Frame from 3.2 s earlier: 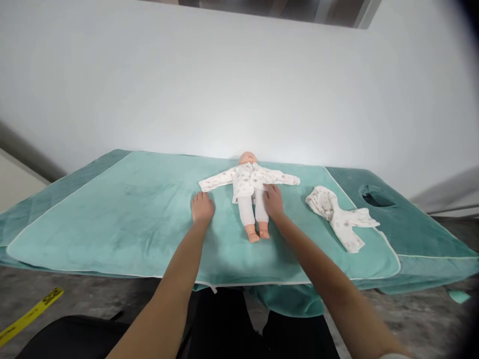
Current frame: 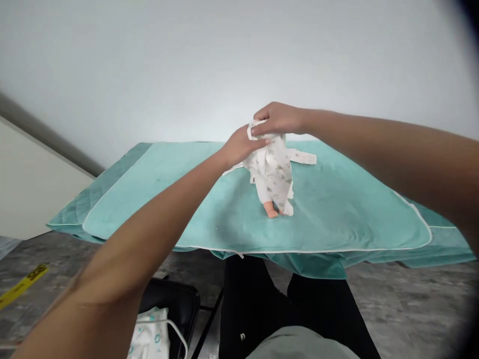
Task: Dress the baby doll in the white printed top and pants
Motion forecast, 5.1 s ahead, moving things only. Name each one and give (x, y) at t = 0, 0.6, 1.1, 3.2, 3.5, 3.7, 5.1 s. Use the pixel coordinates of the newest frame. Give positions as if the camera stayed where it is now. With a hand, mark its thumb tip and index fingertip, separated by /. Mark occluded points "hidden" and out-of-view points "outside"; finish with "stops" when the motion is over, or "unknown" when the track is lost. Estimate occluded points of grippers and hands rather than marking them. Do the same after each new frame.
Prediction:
white printed baby pants: (274, 166) (269, 167) (274, 162) (260, 203) (274, 212) (279, 213) (292, 202)
left hand: (267, 139)/(264, 129) (261, 119)/(261, 116) (272, 118)/(265, 129) (272, 182)/(270, 184) (281, 202)/(278, 204) (277, 203)/(278, 200) (290, 200)/(288, 194)
right hand: (251, 134)/(266, 128) (277, 107)/(286, 129) (291, 68)/(277, 102) (277, 190)/(275, 192) (286, 205)/(288, 207) (287, 205)/(288, 207) (299, 193)/(293, 189)

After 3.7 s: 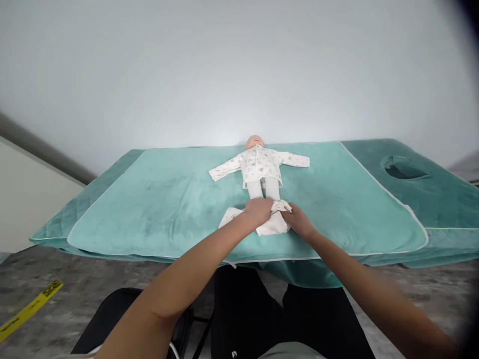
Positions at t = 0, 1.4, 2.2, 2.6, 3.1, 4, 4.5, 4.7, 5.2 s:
white printed baby pants: (271, 220) (283, 210) (280, 196) (275, 192) (265, 192) (252, 202) (252, 198) (250, 198) (254, 194)
left hand: (270, 209)/(271, 206) (282, 206)/(281, 199) (272, 182)/(274, 176) (279, 179)/(277, 175) (254, 166)/(255, 168) (247, 167)/(247, 170) unknown
right hand: (280, 210)/(282, 212) (292, 198)/(286, 194) (289, 184)/(289, 183) (287, 179)/(287, 178) (290, 185)/(290, 180) (251, 196)/(254, 190) (252, 184)/(259, 181) (253, 184)/(260, 184) (254, 174)/(256, 177)

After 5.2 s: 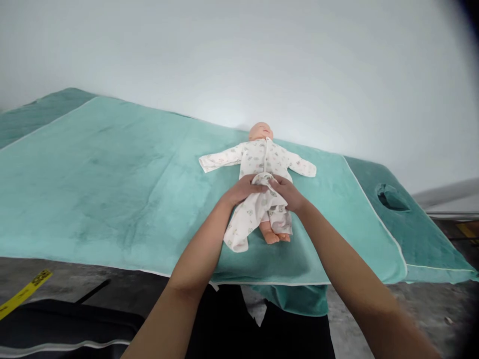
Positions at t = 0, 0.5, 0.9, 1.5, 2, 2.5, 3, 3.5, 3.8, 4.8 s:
white printed baby pants: (259, 206) (265, 205) (268, 204) (266, 208) (264, 208) (261, 203) (268, 201) (265, 201) (270, 203) (268, 197)
left hand: (267, 189)/(268, 182) (267, 191)/(271, 179) (262, 175)/(263, 170) (268, 193)/(268, 187) (262, 171)/(265, 175) (262, 175)/(265, 169) (269, 188)/(270, 179) (265, 176)/(269, 173) (275, 196)/(277, 178) (270, 179)/(270, 172)
right hand: (267, 183)/(265, 185) (275, 184)/(270, 180) (274, 185)/(266, 184) (268, 181)/(262, 181) (262, 193)/(257, 190) (262, 196)/(256, 190) (272, 177)/(263, 176) (269, 191)/(263, 185) (276, 181)/(266, 180) (276, 180)/(274, 191)

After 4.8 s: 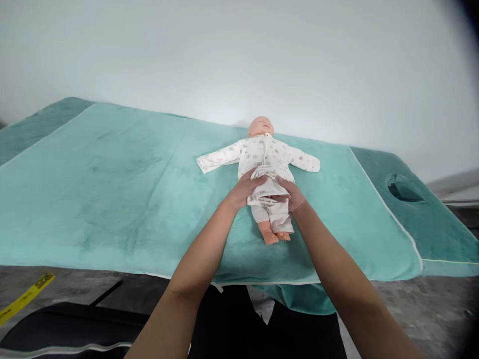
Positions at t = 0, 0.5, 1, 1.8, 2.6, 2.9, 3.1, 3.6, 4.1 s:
white printed baby pants: (269, 195) (273, 201) (276, 217) (267, 239) (271, 238) (274, 235) (277, 230) (266, 221) (263, 212)
left hand: (269, 176)/(270, 169) (264, 199)/(259, 175) (276, 217)/(272, 214) unknown
right hand: (276, 177)/(275, 188) (268, 189)/(263, 189) (275, 211)/(270, 205) (269, 236)/(268, 227) (270, 237)/(270, 226) (278, 238)/(269, 223) (284, 235)/(273, 219) (276, 218)/(271, 211) (273, 213)/(269, 204)

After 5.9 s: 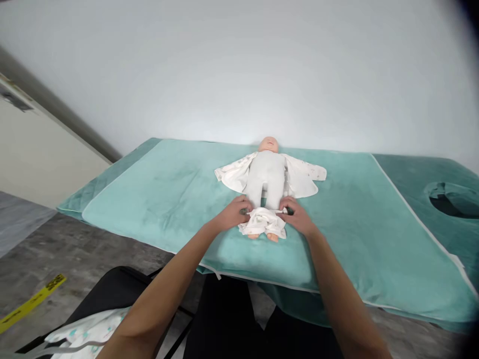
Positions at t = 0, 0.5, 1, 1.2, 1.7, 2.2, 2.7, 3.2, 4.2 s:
white printed baby pants: (263, 222) (262, 208) (262, 205) (261, 206) (260, 207) (261, 205) (262, 205) (265, 199) (264, 203)
left hand: (248, 218)/(250, 216) (254, 187)/(259, 181) (248, 175)/(250, 172) (251, 175)/(251, 173) (253, 184)/(250, 182) (257, 180)/(256, 181) (250, 173)/(249, 174) (253, 161)/(249, 165) (249, 175)/(255, 165)
right hand: (276, 213)/(281, 213) (274, 193)/(273, 194) (275, 173)/(279, 177) (272, 175)/(276, 178) (271, 185)/(275, 184) (276, 176)/(275, 176) (277, 174)/(277, 169) (277, 163)/(282, 169) (282, 174)/(284, 170)

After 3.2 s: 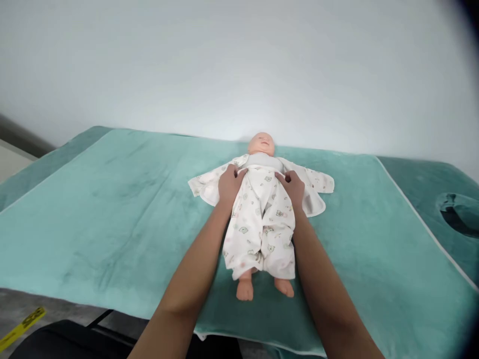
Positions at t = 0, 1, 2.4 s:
left hand: (244, 170)/(239, 175) (240, 190)/(247, 175) (242, 164)/(245, 166)
right hand: (277, 173)/(283, 181) (284, 189)/(286, 182) (280, 168)/(281, 172)

